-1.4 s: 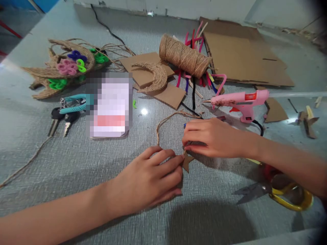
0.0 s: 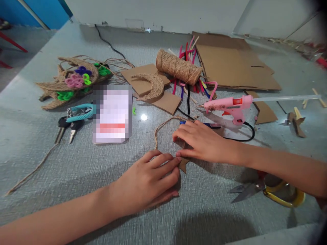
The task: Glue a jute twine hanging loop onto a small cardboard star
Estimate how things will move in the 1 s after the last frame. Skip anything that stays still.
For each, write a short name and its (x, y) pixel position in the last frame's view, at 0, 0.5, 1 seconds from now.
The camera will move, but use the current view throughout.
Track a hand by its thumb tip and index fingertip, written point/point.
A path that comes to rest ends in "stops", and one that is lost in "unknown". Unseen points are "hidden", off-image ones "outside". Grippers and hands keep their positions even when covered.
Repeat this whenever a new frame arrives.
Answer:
right hand: (175, 154)/(177, 142) (179, 152)/(184, 144) (177, 148)/(185, 141)

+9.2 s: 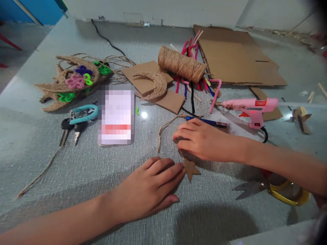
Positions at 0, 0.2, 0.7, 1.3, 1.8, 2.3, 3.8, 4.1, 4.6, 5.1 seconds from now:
short piece of jute twine: (182, 155) (180, 156) (184, 158) (184, 159) (187, 160) (186, 161) (185, 162) (185, 163) (186, 162) (189, 163)
left hand: (180, 197)/(184, 175) (181, 199)/(185, 174) (184, 201)/(185, 174) (173, 166)/(179, 161) (181, 158)/(183, 158) (182, 159)/(181, 161) (181, 161)/(180, 160) (182, 161)/(179, 160) (180, 161)/(177, 162) (184, 173)/(181, 166)
right hand: (183, 147)/(181, 147) (181, 146)/(180, 147) (193, 161)/(188, 160) (194, 168)/(186, 161) (199, 170)/(193, 167) (200, 169)/(193, 166) (200, 169)/(191, 165) (195, 176)/(190, 164) (193, 180)/(191, 167) (202, 172)/(206, 171)

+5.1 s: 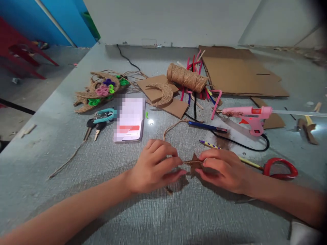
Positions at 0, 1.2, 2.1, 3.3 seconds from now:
small cardboard star: (195, 164) (197, 173) (197, 171) (194, 167)
short piece of jute twine: (190, 162) (194, 174) (195, 171) (192, 165)
left hand: (185, 169)/(182, 162) (181, 170)/(180, 178) (191, 170)/(193, 169) (183, 166)/(182, 169)
right hand: (201, 171)/(204, 168) (207, 181)/(211, 185) (210, 177)/(210, 186) (203, 174)/(205, 172)

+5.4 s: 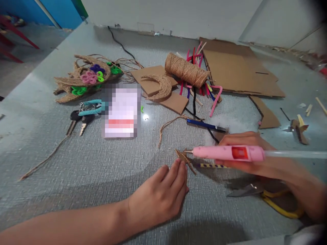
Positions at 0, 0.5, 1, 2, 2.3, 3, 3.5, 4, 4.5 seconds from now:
pink hot glue gun: (230, 153) (222, 155) (223, 155) (223, 155) (223, 154) (224, 152) (226, 158) stops

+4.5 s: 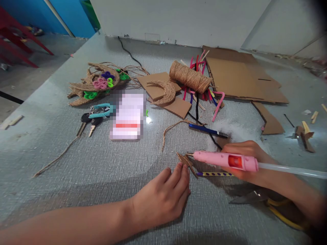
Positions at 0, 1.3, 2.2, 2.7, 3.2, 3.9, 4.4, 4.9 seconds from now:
small cardboard star: (184, 160) (186, 161) (187, 163) (184, 165) (180, 161) (183, 173) stops
short piece of jute twine: (188, 165) (189, 165) (190, 168) (185, 164) (182, 160) (185, 164) (183, 164) (182, 166)
pink hot glue gun: (227, 161) (255, 136) (238, 117) stops
left hand: (190, 190)/(189, 179) (189, 191)/(191, 179) (187, 193)/(193, 179) (176, 192)/(181, 182) (179, 192)/(181, 168) (181, 194)/(183, 170) (178, 185)/(182, 166) (178, 182)/(183, 169)
right hand: (221, 160)/(235, 167) (235, 144)/(241, 140) unknown

